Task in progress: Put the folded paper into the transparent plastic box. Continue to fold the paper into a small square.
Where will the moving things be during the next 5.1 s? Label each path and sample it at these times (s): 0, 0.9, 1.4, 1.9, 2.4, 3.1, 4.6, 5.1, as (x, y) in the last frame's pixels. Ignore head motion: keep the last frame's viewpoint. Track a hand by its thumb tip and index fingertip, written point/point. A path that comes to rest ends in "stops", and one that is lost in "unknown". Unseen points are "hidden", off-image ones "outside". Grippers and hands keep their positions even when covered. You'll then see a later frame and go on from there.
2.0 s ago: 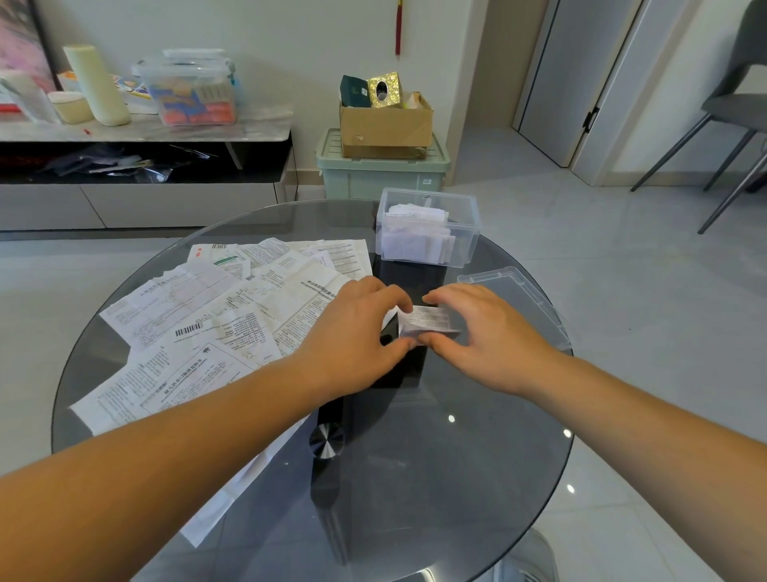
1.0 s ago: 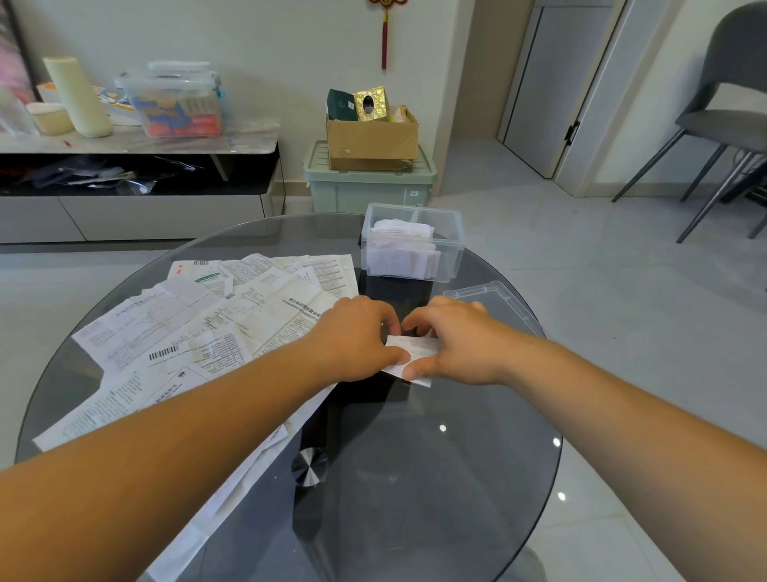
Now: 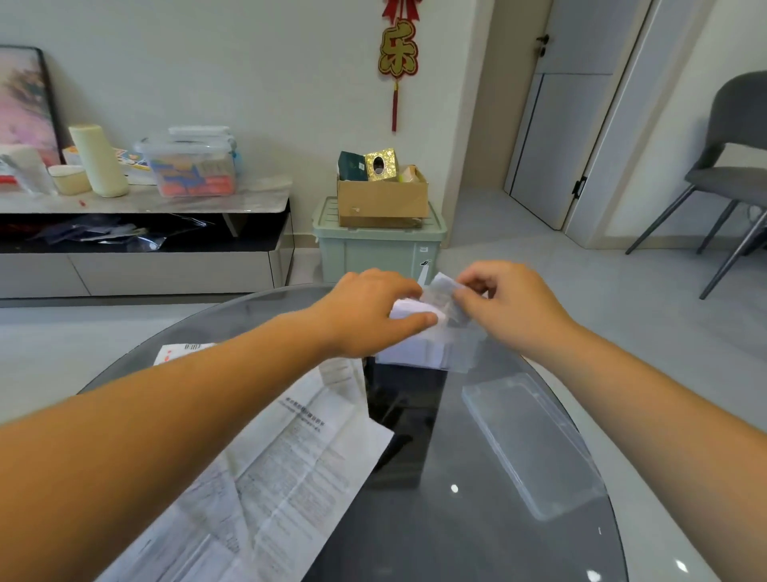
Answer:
small folded paper slip: (445, 289) (430, 278) (430, 280) (425, 287) (419, 300) (413, 309) hidden hidden
left hand: (436, 314)/(426, 293) (436, 347)/(409, 312) (433, 349)/(413, 316) (430, 351)/(417, 311) (424, 347)/(420, 295) (425, 347)/(409, 292) (422, 350)/(417, 292) (351, 362)/(342, 323)
right hand: (455, 290)/(451, 297) (439, 276)/(435, 280) (439, 276)/(434, 279) (433, 285)/(428, 290) (420, 292)/(405, 295) (429, 295)/(408, 303) (435, 300)/(412, 302) (428, 330)/(407, 338)

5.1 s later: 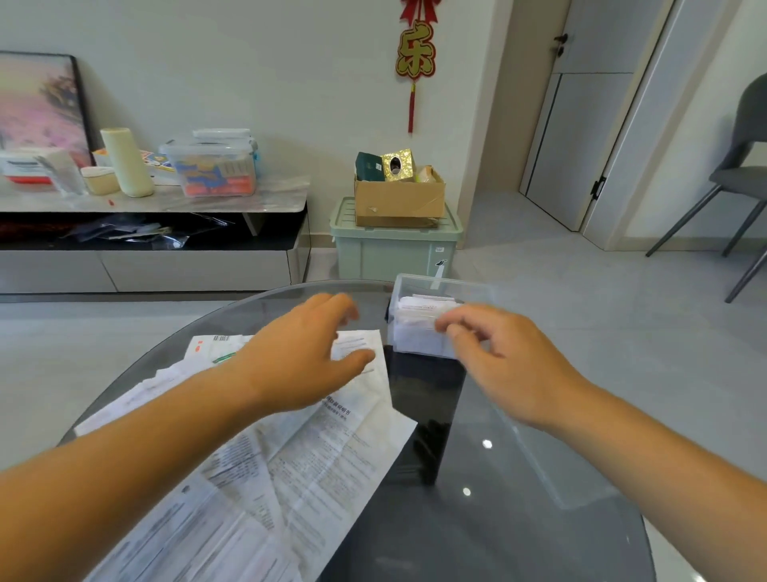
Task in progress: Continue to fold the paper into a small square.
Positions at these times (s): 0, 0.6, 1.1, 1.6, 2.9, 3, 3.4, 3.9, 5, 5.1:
small white leaflet with blank back: (192, 540) outside outside outside (423, 566) (423, 572) (401, 579) (382, 537) (388, 559) (390, 560)
left hand: (377, 353)/(367, 316) outside/(246, 564) outside/(303, 521) outside/(295, 554) (422, 581)/(408, 486) outside/(416, 535) outside (385, 568)/(342, 494) (393, 532)/(376, 510) (390, 527)/(374, 510)
right hand: (453, 323)/(432, 331) outside outside/(325, 538) (297, 562)/(337, 508) (475, 519)/(451, 513) (478, 528)/(450, 539) (454, 531)/outside (384, 574)/(418, 499) (420, 550)/(398, 542) (415, 540)/(401, 522)

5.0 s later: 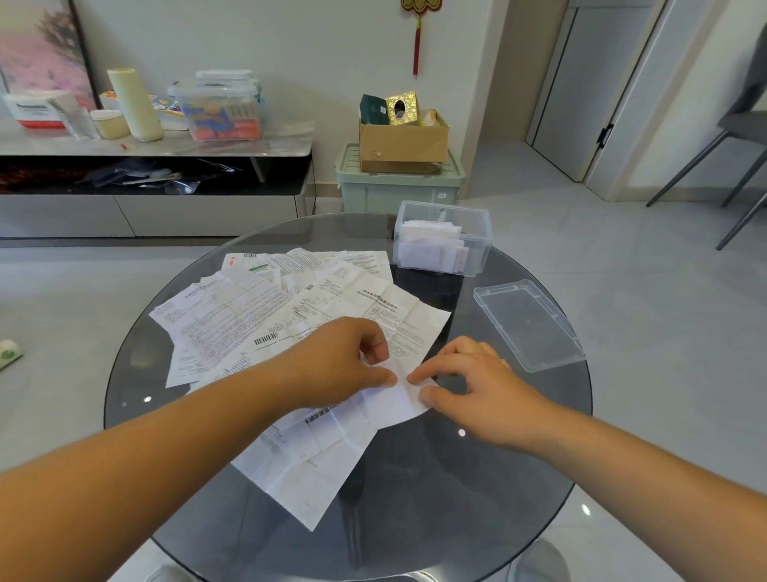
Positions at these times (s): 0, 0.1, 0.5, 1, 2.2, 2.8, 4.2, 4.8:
small white leaflet with blank back: (395, 396) (397, 395) (413, 352) (397, 396) (386, 394) (447, 336) (455, 331) (455, 331)
small printed leaflet with barcode: (283, 341) (283, 341) (283, 341) (283, 341) (283, 341) (235, 356) (306, 374) (335, 392)
left hand: (399, 376)/(386, 361) (397, 371)/(385, 361) (393, 364)/(386, 351) (398, 416)/(376, 408) (368, 401)/(357, 388) (357, 391)/(330, 367) (303, 405)/(290, 345) (323, 415)/(326, 395)
right hand: (419, 387)/(403, 383) (415, 377)/(405, 368) (423, 350)/(428, 333) (419, 415)/(420, 410) (406, 419)/(389, 386) (438, 366)/(443, 354) (311, 445)/(321, 383) (372, 403)/(380, 424)

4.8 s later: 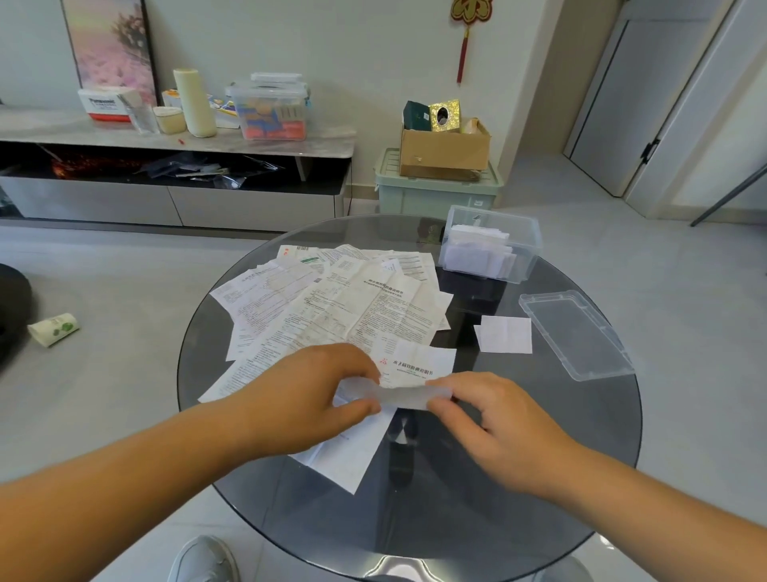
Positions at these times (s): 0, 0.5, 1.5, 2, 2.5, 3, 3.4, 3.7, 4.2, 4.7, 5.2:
small printed leaflet with barcode: (407, 377) (425, 359) (423, 376) (449, 381) (459, 380) (464, 380) (463, 393) (458, 393) (467, 401) (479, 404) (512, 331)
left hand: (381, 401)/(382, 383) (412, 365)/(398, 318) (406, 348)/(394, 317) (417, 361)/(424, 371) (435, 373)/(431, 347) (440, 393)/(451, 382) (457, 408)/(447, 404) (457, 408)/(453, 393) (457, 416)/(455, 374) (473, 408)/(471, 365) (490, 336)/(484, 316)
right hand: (431, 393)/(433, 415) (440, 364)/(446, 320) (448, 405)/(427, 380) (442, 420)/(432, 368) (460, 370)/(458, 369) (455, 384)/(457, 359) (462, 401)/(457, 360) (467, 394)/(448, 360) (474, 403)/(465, 376) (467, 403)/(479, 390) (502, 330)/(505, 315)

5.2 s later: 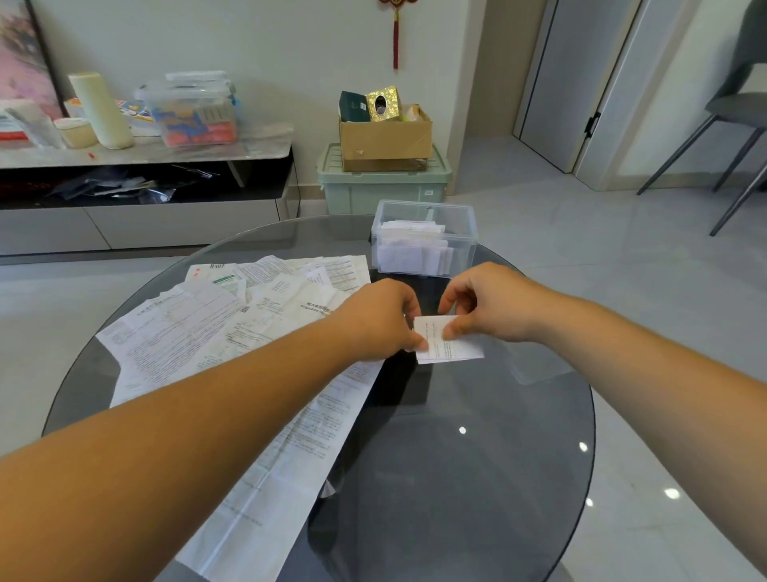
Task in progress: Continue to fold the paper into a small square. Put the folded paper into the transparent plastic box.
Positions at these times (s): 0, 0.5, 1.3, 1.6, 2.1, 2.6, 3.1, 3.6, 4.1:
small white leaflet with blank back: (444, 349) (448, 355) (446, 302) (462, 187) (429, 195) (421, 205) hidden hidden hidden
small printed leaflet with barcode: (447, 338) (446, 352) (444, 298) (461, 186) (428, 194) (420, 204) hidden hidden hidden
left hand: (427, 346)/(419, 323) (438, 360)/(422, 338) (438, 304)/(421, 282) (438, 247)/(424, 196) (434, 263)/(411, 230) (427, 263)/(419, 223) (421, 255)/(413, 202) (420, 261)/(411, 217) (421, 258)/(408, 221)
right hand: (439, 337)/(441, 319) (433, 349)/(427, 328) (434, 291)/(440, 291) (465, 179)/(469, 180) (433, 187)/(433, 189) (416, 198)/(421, 204) (424, 205)/(406, 208) (431, 197)/(418, 200) (429, 211)/(435, 240)

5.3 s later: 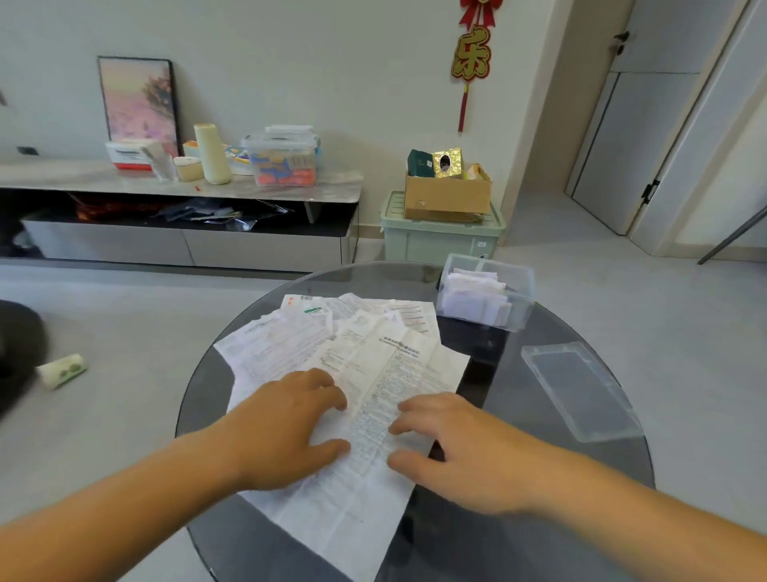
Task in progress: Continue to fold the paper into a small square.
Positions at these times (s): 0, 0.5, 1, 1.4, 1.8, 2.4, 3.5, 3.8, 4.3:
large printed instruction sheet: (354, 438) (414, 454) (424, 456) (427, 452) (437, 419) (415, 398) (418, 411) (418, 421) (432, 451)
left hand: (357, 441)/(354, 401) outside/(391, 462) outside/(399, 525) outside/(392, 543) (368, 454)/(374, 438) (378, 393)/(339, 367) (394, 488)/(413, 428) (404, 511)/(412, 449) (438, 552)/(446, 486)
right hand: (389, 451)/(388, 429) (447, 496)/(438, 469) (469, 539)/(457, 502) (486, 521)/(456, 516) (558, 412)/(475, 420) (478, 431)/(474, 388) (464, 506)/(438, 435) (450, 519)/(442, 452) (446, 498)/(443, 452)

